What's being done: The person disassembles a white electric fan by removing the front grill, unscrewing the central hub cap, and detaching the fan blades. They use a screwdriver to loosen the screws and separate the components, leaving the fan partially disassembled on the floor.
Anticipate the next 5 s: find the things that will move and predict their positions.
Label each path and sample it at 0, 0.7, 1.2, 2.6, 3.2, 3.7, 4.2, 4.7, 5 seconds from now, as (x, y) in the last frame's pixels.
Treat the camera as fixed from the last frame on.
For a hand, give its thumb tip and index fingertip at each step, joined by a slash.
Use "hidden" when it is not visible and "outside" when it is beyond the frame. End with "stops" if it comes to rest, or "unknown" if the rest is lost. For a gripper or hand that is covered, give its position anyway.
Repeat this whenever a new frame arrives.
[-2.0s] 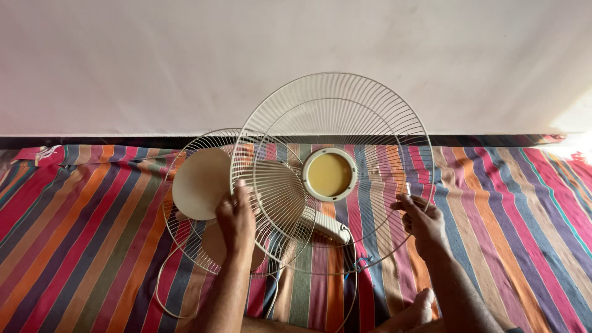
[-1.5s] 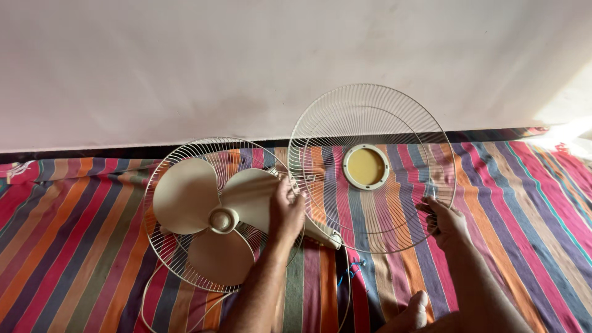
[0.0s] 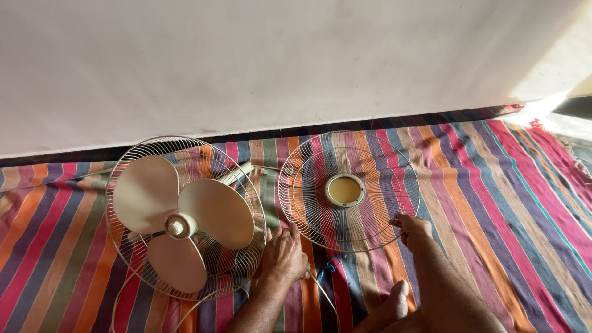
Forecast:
small blue string tie: (327, 269) (327, 269) (327, 269) (302, 284) (289, 287) stops
left hand: (296, 256)/(289, 225) (298, 255)/(300, 229) (286, 247)/(292, 255) (295, 294)/(298, 291) (266, 293)/(268, 273) (276, 272)/(270, 255) (284, 269)/(271, 250) (282, 277)/(270, 249) (281, 274)/(274, 246)
right hand: (399, 211)/(399, 220) (404, 202)/(404, 194) (329, 257)/(326, 251) (300, 289)/(299, 282) (286, 270)/(295, 253) (267, 264)/(278, 249) (272, 258)/(284, 246) (282, 256)/(288, 243) (258, 217)/(266, 214)

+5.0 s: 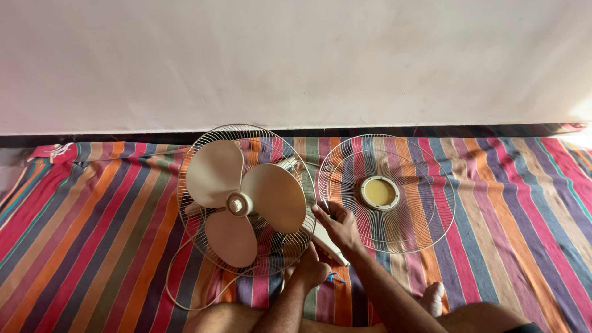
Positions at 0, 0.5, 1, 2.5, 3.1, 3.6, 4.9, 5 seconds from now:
white electric fan with blades and rear grill: (245, 202) (244, 204) (251, 198) (286, 204) (286, 202) (286, 201) (281, 204) (281, 204)
white central hub cap: (238, 204) (238, 204) (238, 204) (238, 204) (238, 204) (238, 204) (236, 192) (236, 192)
left hand: (325, 268)/(319, 241) (287, 247)/(280, 235) (196, 209)/(185, 208) (217, 211)/(224, 220) (211, 209)/(210, 210) (215, 205)/(210, 207) (236, 211)/(225, 212) (236, 211)/(226, 213)
right hand: (314, 209)/(318, 208) (310, 203)/(307, 211) (323, 201)/(316, 205) (355, 227)/(353, 236) (359, 235)/(373, 243) (312, 210)/(317, 200) (279, 194)/(293, 191) (277, 195)/(295, 192)

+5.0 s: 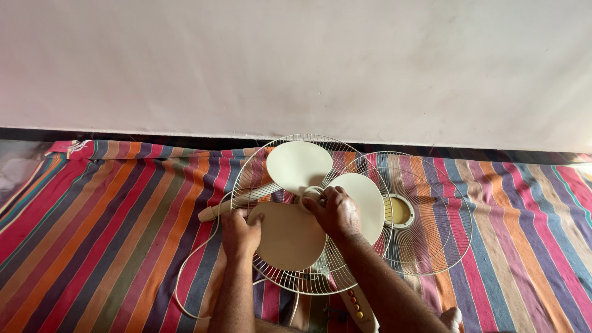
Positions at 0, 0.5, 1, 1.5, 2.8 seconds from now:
left hand: (262, 214)/(251, 215) (263, 215)/(251, 215) (268, 219)/(268, 200) (307, 220)/(292, 199) (304, 218)/(295, 203)

